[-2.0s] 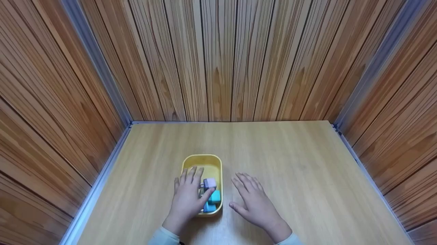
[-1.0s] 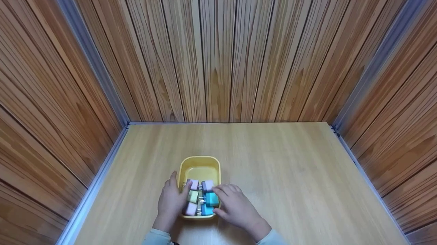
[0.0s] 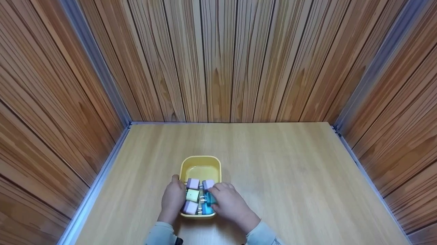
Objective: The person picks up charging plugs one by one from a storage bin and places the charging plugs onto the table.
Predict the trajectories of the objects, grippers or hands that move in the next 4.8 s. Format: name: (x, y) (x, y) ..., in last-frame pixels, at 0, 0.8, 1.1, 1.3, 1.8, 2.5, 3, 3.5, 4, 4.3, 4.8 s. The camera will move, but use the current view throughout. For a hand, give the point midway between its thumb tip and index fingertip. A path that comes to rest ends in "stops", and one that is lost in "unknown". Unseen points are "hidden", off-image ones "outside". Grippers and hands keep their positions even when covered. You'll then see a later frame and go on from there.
teal charging plug: (211, 198) (209, 199) (209, 199) (208, 199) (208, 198) (210, 196) (214, 192) (219, 187) (223, 180) (225, 178) (226, 174)
right hand: (213, 198) (212, 198) (211, 197) (212, 198) (210, 198) (214, 195) (216, 191) (221, 186) (224, 179) (226, 177) (229, 173)

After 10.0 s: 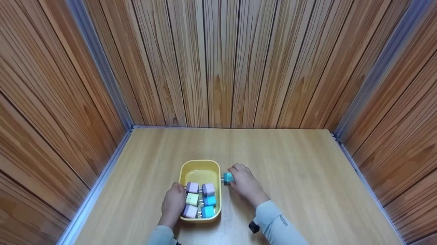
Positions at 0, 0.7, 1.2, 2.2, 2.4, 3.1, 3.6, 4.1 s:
right hand: (232, 175) (228, 174) (225, 176) (214, 184) (213, 186) stops

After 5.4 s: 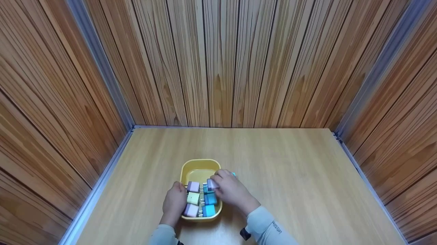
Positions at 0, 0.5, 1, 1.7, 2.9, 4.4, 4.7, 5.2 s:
lilac charging plug: (212, 184) (216, 183) (222, 182) (227, 182) (230, 183) (229, 187) stops
right hand: (215, 184) (219, 183) (224, 182) (230, 182) (234, 182) (233, 185) stops

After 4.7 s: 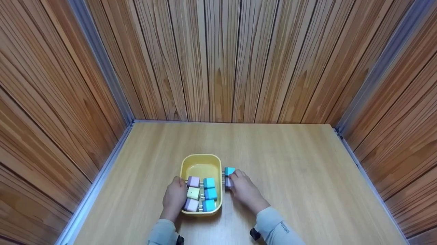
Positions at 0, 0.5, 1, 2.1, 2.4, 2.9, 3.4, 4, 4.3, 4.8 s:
right hand: (232, 180) (231, 180) (231, 179) (232, 180) (231, 177) (225, 175) (217, 180) (206, 190) (203, 191) (198, 193)

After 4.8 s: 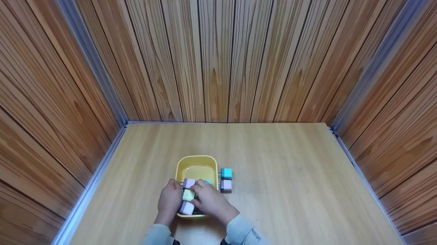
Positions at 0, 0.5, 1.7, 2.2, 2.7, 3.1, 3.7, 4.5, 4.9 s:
pale yellow-green charging plug: (188, 195) (189, 195) (188, 195) (188, 196) (190, 195) (194, 193) (200, 191) (211, 190) (217, 189)
right hand: (194, 195) (194, 196) (193, 197) (193, 197) (195, 197) (198, 193) (203, 191) (214, 191) (221, 189)

